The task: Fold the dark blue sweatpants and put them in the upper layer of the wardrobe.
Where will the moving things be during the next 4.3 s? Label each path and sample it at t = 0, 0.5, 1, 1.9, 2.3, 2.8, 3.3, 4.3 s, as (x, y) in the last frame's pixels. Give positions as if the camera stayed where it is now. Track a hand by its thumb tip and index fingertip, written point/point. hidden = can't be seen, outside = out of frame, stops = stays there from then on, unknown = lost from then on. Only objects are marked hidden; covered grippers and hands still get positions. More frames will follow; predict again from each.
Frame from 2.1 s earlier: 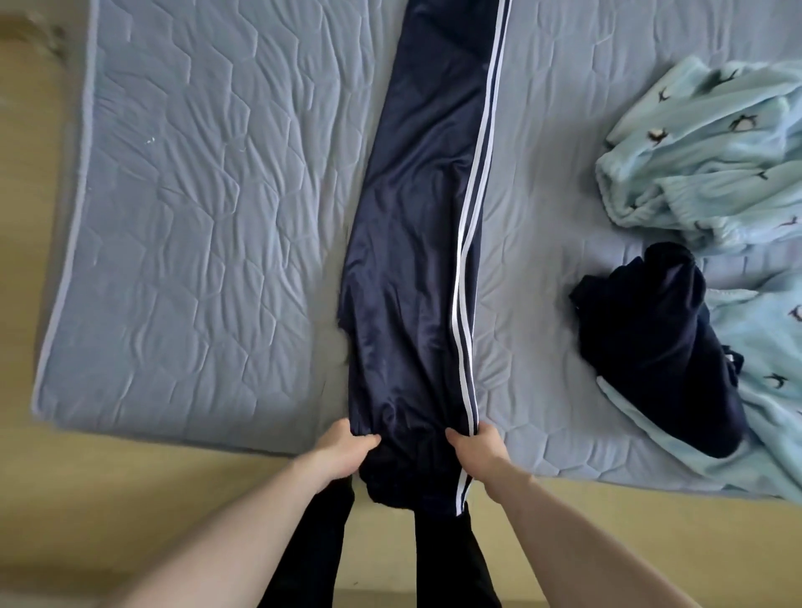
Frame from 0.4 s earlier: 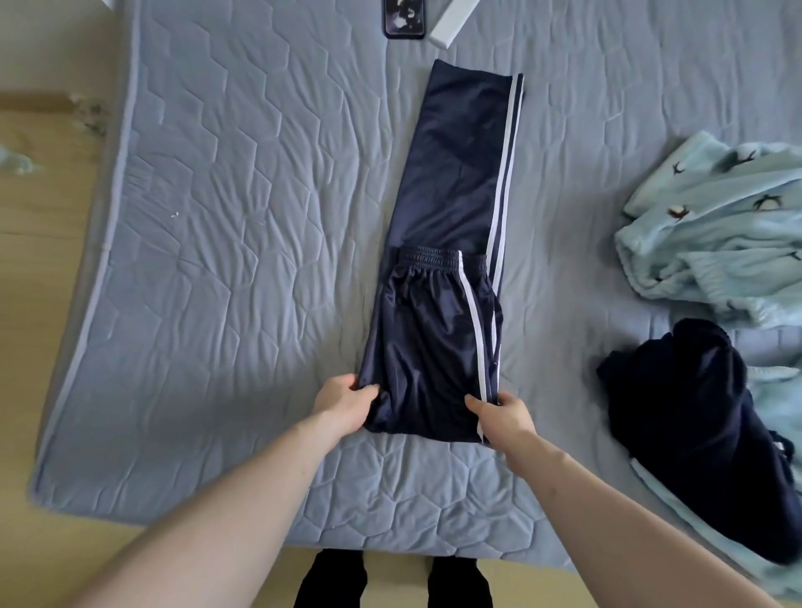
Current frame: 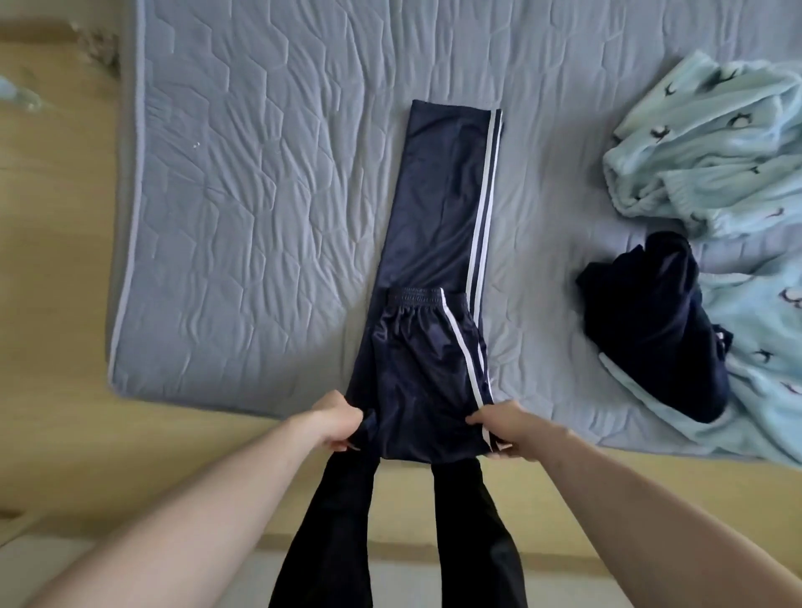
shiny navy sweatpants with white stripes: (429, 313) (432, 324) (437, 231) (434, 274) (449, 300) (440, 329) (350, 458) hidden
left hand: (354, 419)/(352, 423) (358, 348)/(378, 360) (375, 141)/(380, 162) (459, 351)/(450, 353) (419, 271)/(407, 250) (392, 292)/(392, 287) (209, 465)/(196, 420) unknown
right hand: (471, 426)/(476, 429) (499, 377)/(505, 397) (525, 172)/(503, 200) (484, 304)/(494, 311) (478, 308)/(512, 313) (487, 332)/(506, 323) (460, 412)/(482, 370) unknown

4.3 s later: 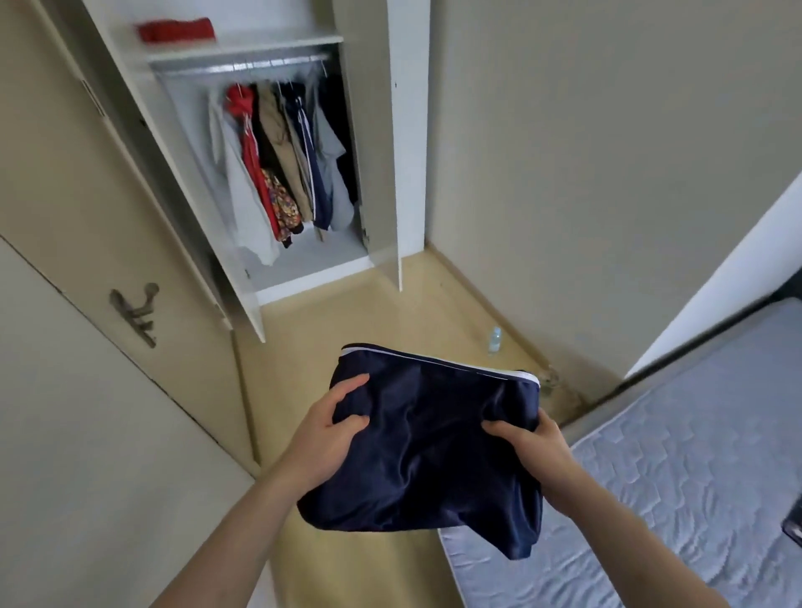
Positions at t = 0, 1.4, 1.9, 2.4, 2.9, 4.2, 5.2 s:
shiny navy sweatpants with white stripes: (429, 445) (262, 82) (244, 44) (243, 25) (244, 7) (244, 16) (241, 13)
left hand: (363, 416)/(371, 375) (219, 73)/(219, 42) (208, 36)/(208, 11) (210, 19)/outside outside (244, 30)/(236, 27) (241, 27)/(232, 23)
right hand: (482, 428)/(494, 410) (295, 71)/(300, 68) (274, 37)/(280, 34) (267, 15)/(271, 14) outside (257, 25)/(260, 23) (256, 23)/(261, 17)

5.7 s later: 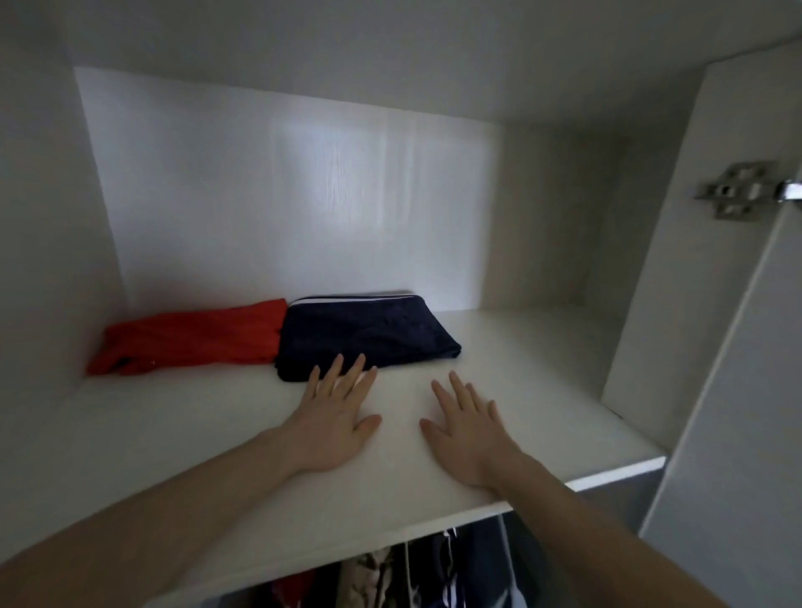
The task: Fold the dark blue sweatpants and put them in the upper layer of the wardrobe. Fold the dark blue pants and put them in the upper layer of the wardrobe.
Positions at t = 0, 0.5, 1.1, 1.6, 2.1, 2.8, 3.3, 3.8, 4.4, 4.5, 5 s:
left hand: (374, 412)/(369, 362) outside unknown
right hand: (426, 415)/(436, 377) outside unknown

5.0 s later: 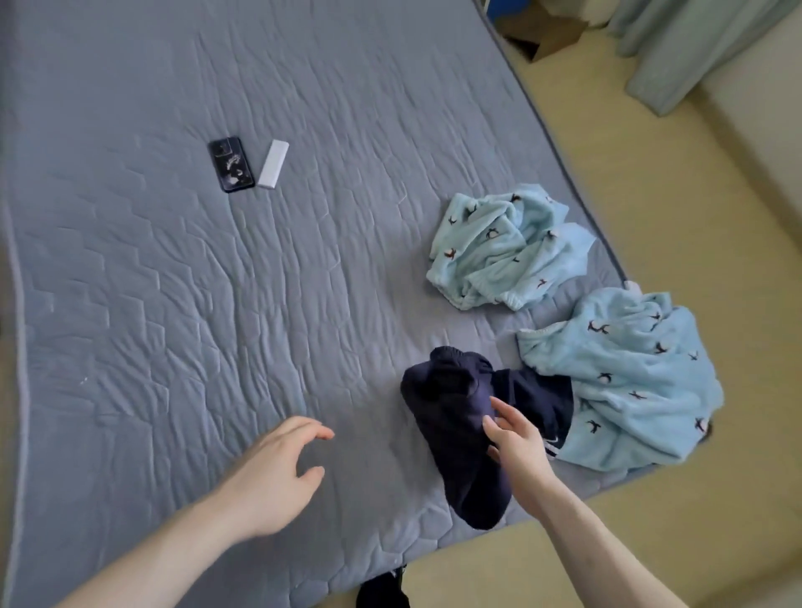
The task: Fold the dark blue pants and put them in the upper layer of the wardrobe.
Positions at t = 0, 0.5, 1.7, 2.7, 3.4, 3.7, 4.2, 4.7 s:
dark blue pants with white stripes: (470, 426) (291, 607) hidden hidden outside outside hidden outside
left hand: (320, 462)/(336, 431) outside unknown
right hand: (484, 420)/(482, 404) outside unknown

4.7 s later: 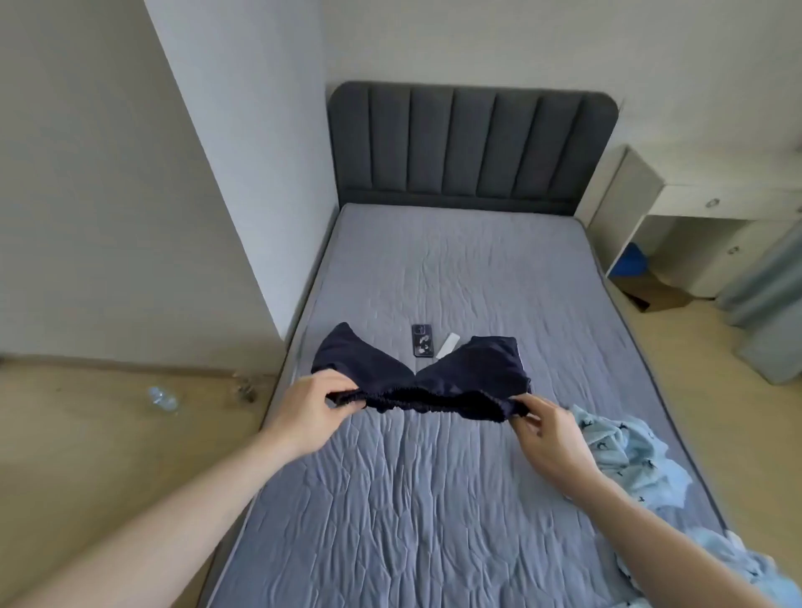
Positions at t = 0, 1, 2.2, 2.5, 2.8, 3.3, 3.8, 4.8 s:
dark blue pants with white stripes: (424, 382) (400, 545) (437, 516) (441, 513) (442, 504) (432, 498) (451, 482) (453, 471)
left hand: (362, 404)/(364, 395) outside outside/(461, 570) outside (402, 547)/(405, 533) (394, 480)/(369, 453) (404, 492)/(366, 457) (401, 488)/(360, 459)
right hand: (515, 418)/(503, 409) outside (504, 605)/(498, 593) (500, 602)/(494, 592) (457, 547)/(464, 533) (430, 471)/(430, 475) (464, 475)/(475, 457) (478, 416)/(490, 423)

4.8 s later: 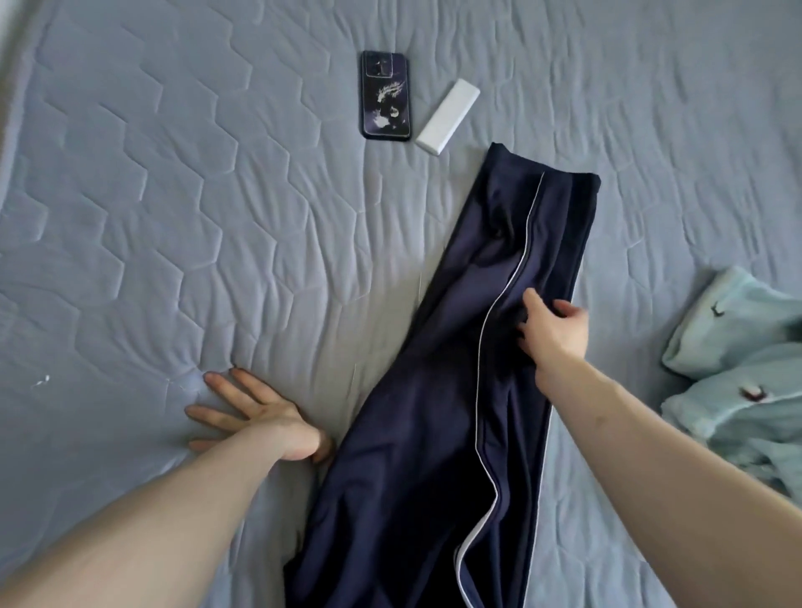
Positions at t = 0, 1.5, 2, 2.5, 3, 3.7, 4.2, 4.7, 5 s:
dark blue pants with white stripes: (445, 407) (450, 503) (444, 528) outside outside (477, 490) (462, 469) outside outside
left hand: (325, 433)/(214, 384) outside outside outside outside (360, 545)/(334, 489) (351, 584)/(334, 567) outside outside
right hand: (525, 286)/(545, 300) outside outside outside outside (541, 600)/(573, 552) outside outside outside

